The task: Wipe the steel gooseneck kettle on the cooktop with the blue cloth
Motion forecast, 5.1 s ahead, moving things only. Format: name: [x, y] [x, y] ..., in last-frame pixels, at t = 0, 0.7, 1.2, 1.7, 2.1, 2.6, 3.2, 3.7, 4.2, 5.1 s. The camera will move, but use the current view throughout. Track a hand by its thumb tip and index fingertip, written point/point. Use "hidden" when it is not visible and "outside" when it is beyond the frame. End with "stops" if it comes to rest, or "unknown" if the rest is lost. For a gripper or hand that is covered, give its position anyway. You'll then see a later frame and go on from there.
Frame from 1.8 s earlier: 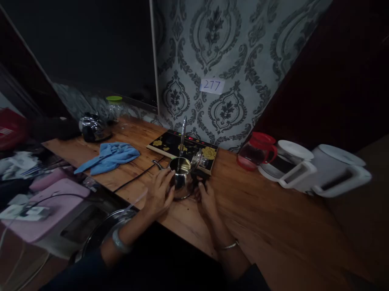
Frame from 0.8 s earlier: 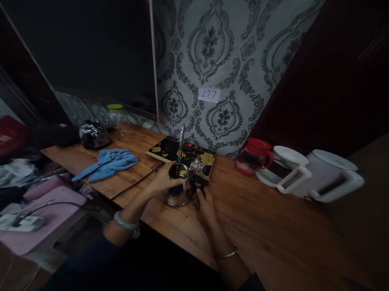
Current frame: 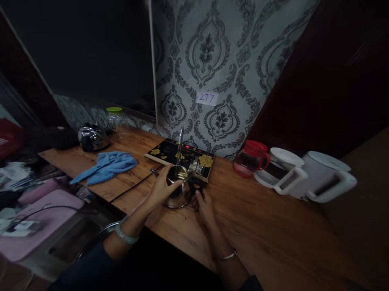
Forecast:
left hand: [181, 179]/[174, 165] [173, 186]/[167, 169] [179, 198]/[187, 184] [181, 194]/[187, 181] [174, 199]/[177, 182] [172, 190]/[168, 172] [178, 186]/[170, 166] [178, 186]/[172, 166] [177, 186]/[169, 168] [174, 203]/[178, 184]

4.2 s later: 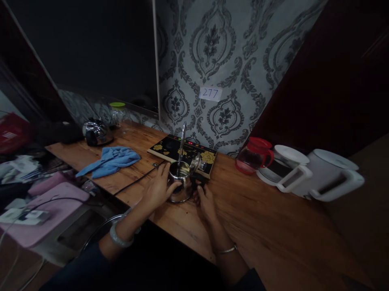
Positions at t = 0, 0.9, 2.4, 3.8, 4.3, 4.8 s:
left hand: [179, 181]/[171, 163] [176, 197]/[179, 179] [173, 204]/[183, 192] [172, 199]/[182, 188] [180, 185]/[170, 165] [177, 185]/[168, 168]

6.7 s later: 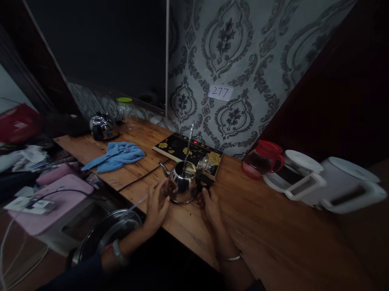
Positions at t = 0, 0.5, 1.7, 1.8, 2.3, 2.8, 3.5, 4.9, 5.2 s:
left hand: [167, 195]/[165, 180] [188, 180]/[172, 156] [190, 180]/[187, 160] [190, 179]/[187, 160] [190, 178]/[186, 159] [187, 176]/[178, 158] [171, 195]/[171, 181] [165, 153]/[163, 168] [168, 158]/[167, 168]

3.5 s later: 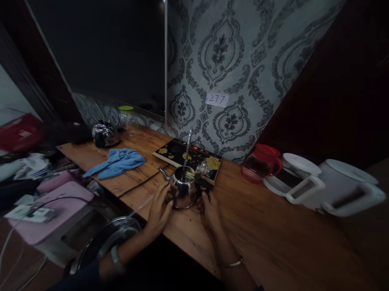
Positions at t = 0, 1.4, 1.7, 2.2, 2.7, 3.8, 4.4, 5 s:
left hand: [171, 200]/[171, 186] [165, 158]/[163, 173] [168, 163]/[167, 173] [171, 182]/[166, 172] [181, 199]/[169, 177] [178, 186]/[175, 170] [177, 203]/[189, 195] [184, 202]/[192, 186]

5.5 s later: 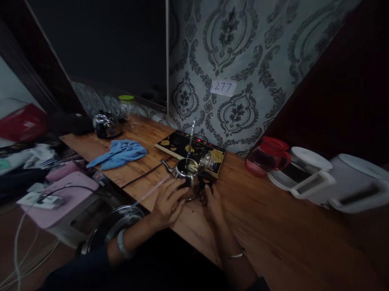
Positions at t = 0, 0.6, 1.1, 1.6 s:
blue cloth: [121, 154] [121, 154] [118, 172] [183, 207]
left hand: [180, 199]/[188, 187] [135, 150]/[125, 142] [119, 162]/[114, 160] [182, 192]/[192, 180]

